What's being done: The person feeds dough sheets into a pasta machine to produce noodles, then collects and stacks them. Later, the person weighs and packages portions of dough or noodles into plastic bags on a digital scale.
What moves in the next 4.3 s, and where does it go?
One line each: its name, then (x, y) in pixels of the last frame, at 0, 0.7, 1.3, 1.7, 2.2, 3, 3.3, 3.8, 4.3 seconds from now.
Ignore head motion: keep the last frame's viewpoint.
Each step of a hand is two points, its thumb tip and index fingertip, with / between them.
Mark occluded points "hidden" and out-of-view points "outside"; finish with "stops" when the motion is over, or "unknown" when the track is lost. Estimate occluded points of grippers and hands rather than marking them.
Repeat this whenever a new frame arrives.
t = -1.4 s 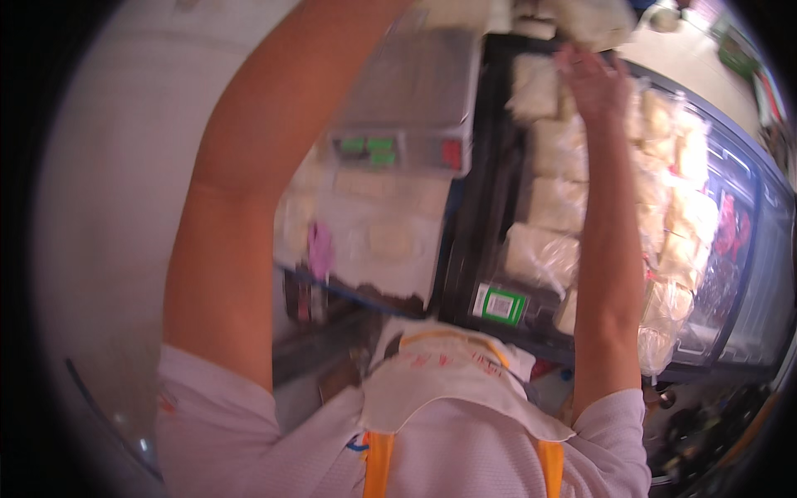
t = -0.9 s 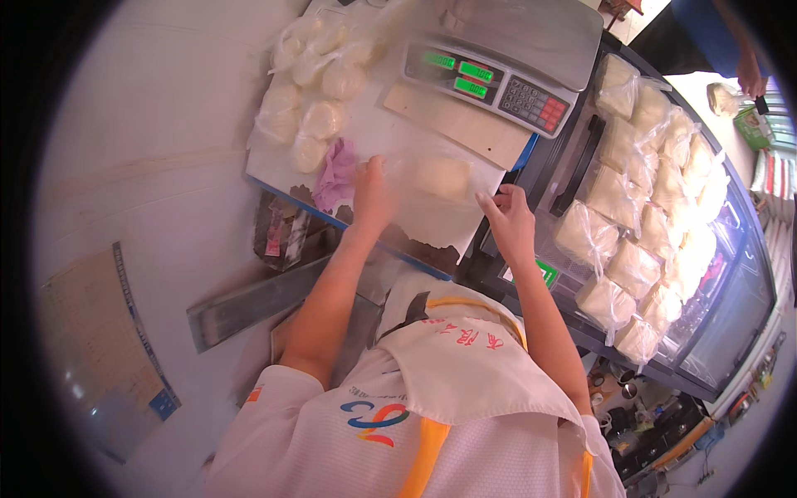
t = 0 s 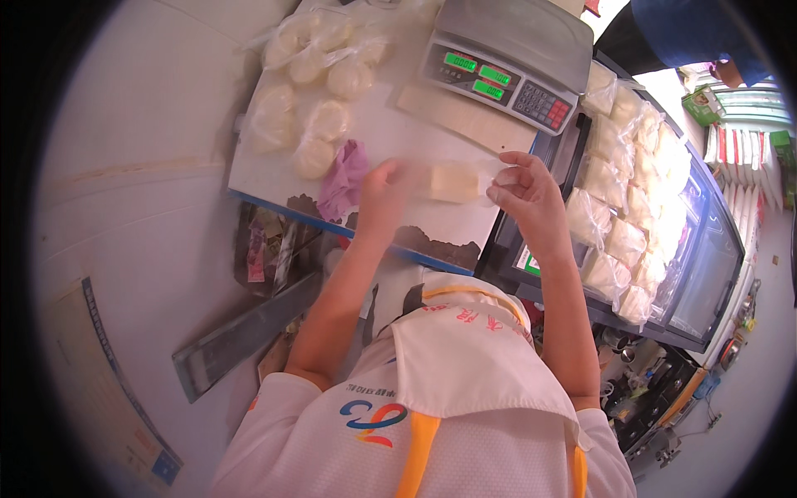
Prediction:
small clear plastic bag of dough wrappers: (452, 183) (452, 186) (448, 190) (442, 189) (446, 188) (454, 187) (450, 183) (459, 181) (409, 153)
left hand: (422, 172)/(423, 171) (425, 173)/(431, 167) (443, 163)/(447, 158) (438, 157)/(443, 152) (439, 160)/(440, 167) (442, 158)/(447, 155) (416, 156)/(413, 146) (437, 181)/(450, 172) (463, 205)/(477, 186)
right hand: (493, 191)/(502, 164) (465, 171)/(468, 146) (460, 138)/(458, 139) (445, 153)/(434, 156) (452, 152)/(457, 154) (455, 169)/(452, 160) (471, 210)/(468, 200) (525, 225)/(524, 217) (536, 272)/(535, 270)

